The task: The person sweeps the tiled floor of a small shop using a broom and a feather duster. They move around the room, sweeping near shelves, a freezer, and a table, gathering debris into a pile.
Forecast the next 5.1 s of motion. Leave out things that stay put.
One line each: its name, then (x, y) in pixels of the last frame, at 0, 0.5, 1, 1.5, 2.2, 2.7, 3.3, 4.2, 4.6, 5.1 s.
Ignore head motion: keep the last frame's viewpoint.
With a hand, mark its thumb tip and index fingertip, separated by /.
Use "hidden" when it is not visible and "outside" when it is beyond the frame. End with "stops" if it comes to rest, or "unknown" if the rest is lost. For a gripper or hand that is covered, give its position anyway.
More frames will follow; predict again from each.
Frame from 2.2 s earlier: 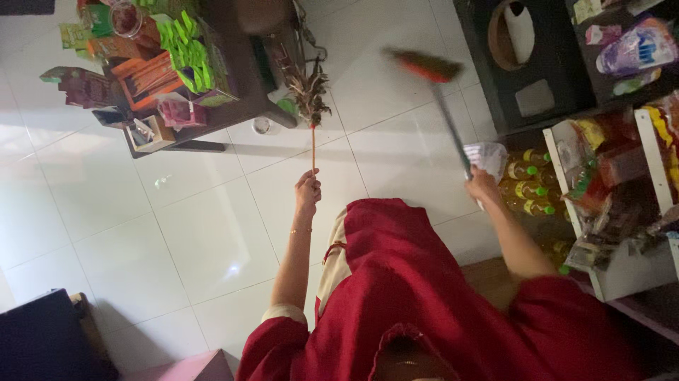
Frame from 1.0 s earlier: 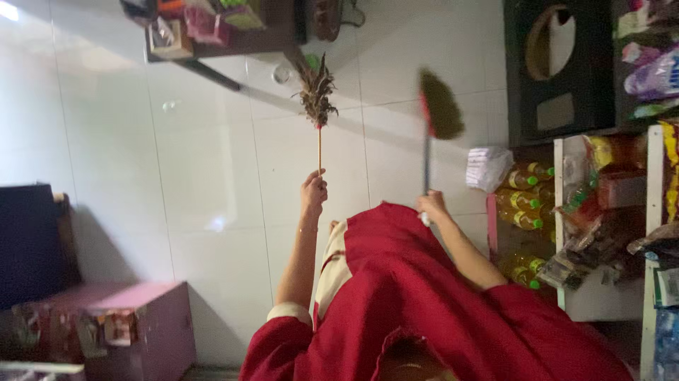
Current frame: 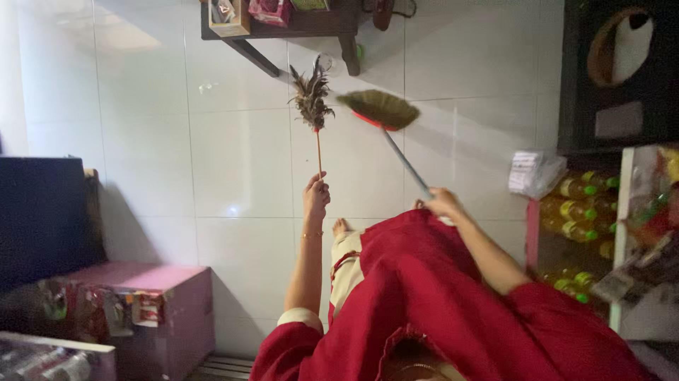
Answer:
feather duster: (314, 108) (274, 119) (302, 116) (338, 122) (334, 127) (267, 136) (216, 144) (171, 161) (163, 179) (180, 181)
broom with red head and gray handle: (387, 132) (401, 140) (367, 138) (417, 177) (484, 267) (322, 195) (314, 157) (269, 145) (267, 191) (256, 178)
left hand: (321, 181)/(325, 173) (271, 188)/(276, 182) (286, 185)/(293, 179) (313, 188)/(321, 182) (300, 188)/(308, 184) (248, 198)/(255, 194) (221, 210)/(226, 203) (179, 223)/(184, 217) (169, 237)/(175, 230) (180, 241)/(186, 234)
right hand: (426, 204)/(426, 198) (374, 208)/(380, 204) (393, 246)/(404, 228) (382, 243)/(392, 234) (425, 293)/(434, 294) (300, 251)/(302, 252) (308, 223)/(314, 221) (290, 245)/(300, 230) (244, 240)/(254, 232) (264, 276)/(275, 263)

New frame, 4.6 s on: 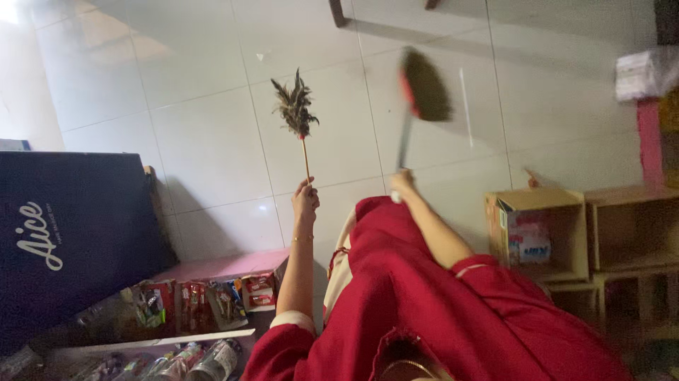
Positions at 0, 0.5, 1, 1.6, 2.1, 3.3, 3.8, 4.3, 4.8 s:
feather duster: (297, 116) (321, 112) (343, 132) (294, 145) (229, 159) (233, 120) (235, 132) (232, 122) (199, 132)
broom with red head and gray handle: (413, 112) (412, 91) (451, 178) (453, 153) (315, 179) (377, 46) (359, 22) (291, 74) (386, 130)
left hand: (310, 185)/(313, 177) (325, 185)/(328, 178) (343, 204)/(347, 197) (306, 213)/(309, 206) (261, 220)/(263, 213) (266, 180)/(268, 174) (268, 188)/(269, 181) (262, 181)/(265, 175) (234, 191)/(236, 184)
right hand: (390, 175)/(395, 168) (431, 206)/(437, 190) (421, 236)/(423, 238) (427, 241)/(436, 236) (314, 207)/(321, 210) (406, 145)/(408, 136) (366, 86)/(367, 88) (320, 127)/(324, 127) (359, 193)/(361, 191)

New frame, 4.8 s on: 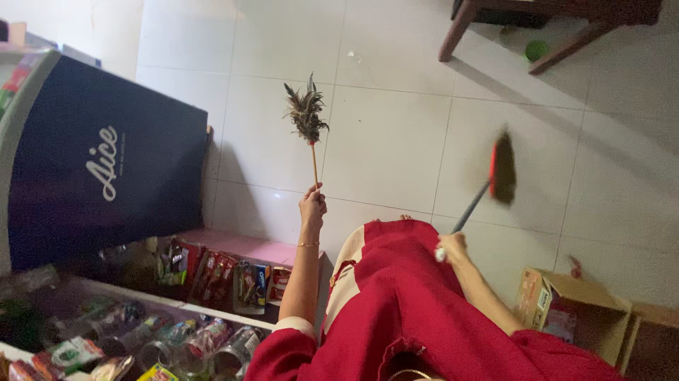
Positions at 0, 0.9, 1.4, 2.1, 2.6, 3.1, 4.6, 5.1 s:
feather duster: (308, 123) (271, 150) (269, 160) (245, 187) (233, 199) (196, 185) (173, 139) (167, 103)
broom with red head and gray handle: (490, 184) (443, 95) (365, 80) (345, 231) (278, 90) (270, 226) (199, 68) (245, 90)
left hand: (317, 189)/(321, 183) (308, 206)/(308, 199) (312, 211)/(312, 204) (297, 226)/(295, 219) (287, 236)/(286, 229) (245, 223)/(245, 217) (224, 175)/(223, 170) (215, 150)/(215, 145)
right hand: (439, 233)/(441, 232) (442, 179)/(441, 173) (379, 107)/(387, 105) (401, 191)/(401, 194) (338, 135)/(342, 133) (316, 199)/(320, 197) (278, 113)/(281, 112) (293, 95)/(301, 94)

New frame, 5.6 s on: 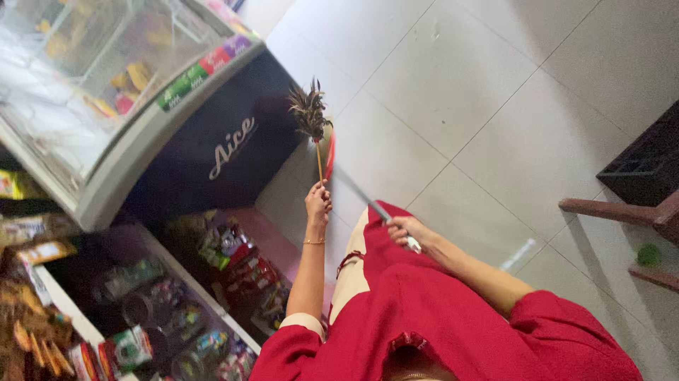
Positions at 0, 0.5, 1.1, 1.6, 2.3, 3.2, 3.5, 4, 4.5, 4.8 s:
feather duster: (312, 121) (325, 93) (388, 76) (408, 85) (400, 66) (483, 29) (508, 22) outside outside outside
broom with red head and gray handle: (339, 171) (338, 144) (542, 191) (476, 125) (449, 201) (621, 163) (539, 91) outside (600, 13) outside
left hand: (322, 187)/(326, 181) (322, 158)/(326, 153) (357, 141)/(363, 139) (371, 144)/(378, 141) (365, 131)/(371, 128) (440, 100)/(446, 98) (464, 92)/(470, 89) (503, 43)/(508, 41) (518, 14)/(523, 11) (540, 0)/outside
right hand: (390, 221)/(390, 223) (380, 175)/(381, 177) (467, 254)/(478, 258) (449, 178)/(449, 183) (405, 205)/(406, 211) (542, 193)/(550, 196) (499, 142)/(500, 147) (613, 128)/(622, 124) (531, 75)/(535, 78) (604, 49)/(597, 48)

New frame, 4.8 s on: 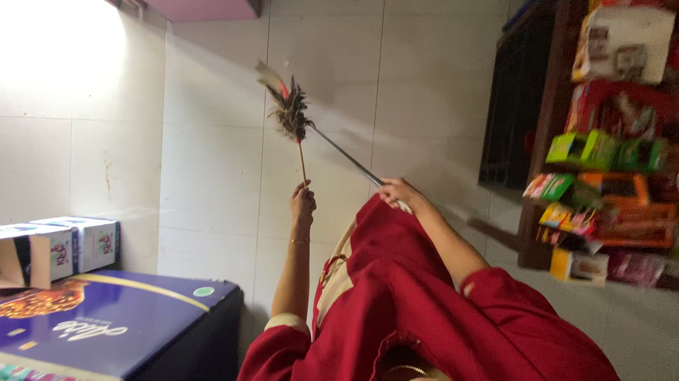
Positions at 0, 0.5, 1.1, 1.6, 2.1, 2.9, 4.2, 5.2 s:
feather duster: (293, 122) (325, 87) (337, 33) outside outside outside outside outside
broom with red head and gray handle: (313, 127) (484, 62) (378, 25) outside outside outside outside outside
left hand: (307, 186)/(309, 179) (341, 154)/(343, 147) (348, 106)/(351, 99) (334, 72)/(336, 67) (348, 44)/(348, 39) (330, 48)/(330, 43) outside outside
right hand: (377, 190)/(374, 186) (456, 130)/(463, 123) (452, 102)/(449, 101) (442, 57)/(451, 55) (460, 20)/(455, 12) outside outside outside

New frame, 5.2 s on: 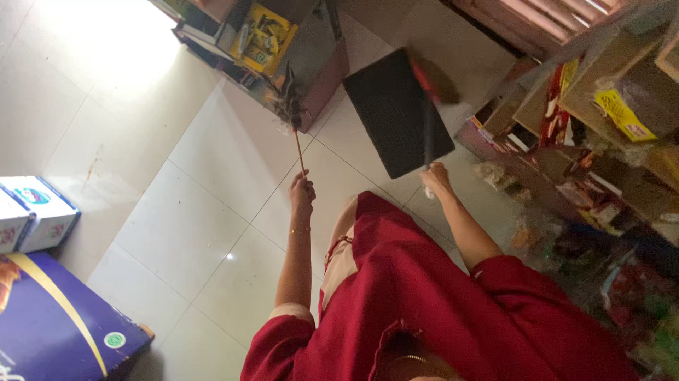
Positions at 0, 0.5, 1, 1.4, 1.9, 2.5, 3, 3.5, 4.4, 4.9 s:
feather duster: (291, 112) (294, 81) (303, 85) (321, 73) (311, 86) (324, 65) (321, 70) (297, 113) (226, 221) (221, 242)
broom with red head and gray handle: (429, 104) (422, 98) (469, 71) (441, 50) outside (446, 34) (453, 49) (472, 30) (230, 139) (252, 186)
black floor mat: (398, 113) (395, 109) (398, 144) stops
left hand: (304, 178)/(308, 170) (304, 150)/(308, 143) (315, 154)/(318, 148) (335, 142)/(338, 135) (335, 150)/(337, 144) (343, 133)/(345, 127) (342, 140)/(344, 133) (327, 175)/(328, 167) (282, 256)/(281, 249) (280, 269)/(279, 262)
right hand: (422, 173)/(425, 172) (468, 164)/(474, 171) (478, 126)/(483, 130) (471, 139)/(471, 146) (434, 28)/(438, 29) (475, 72)/(482, 75) (505, 102)/(497, 108) (467, 104)/(473, 104) (306, 166)/(308, 174) (284, 184)/(281, 182)

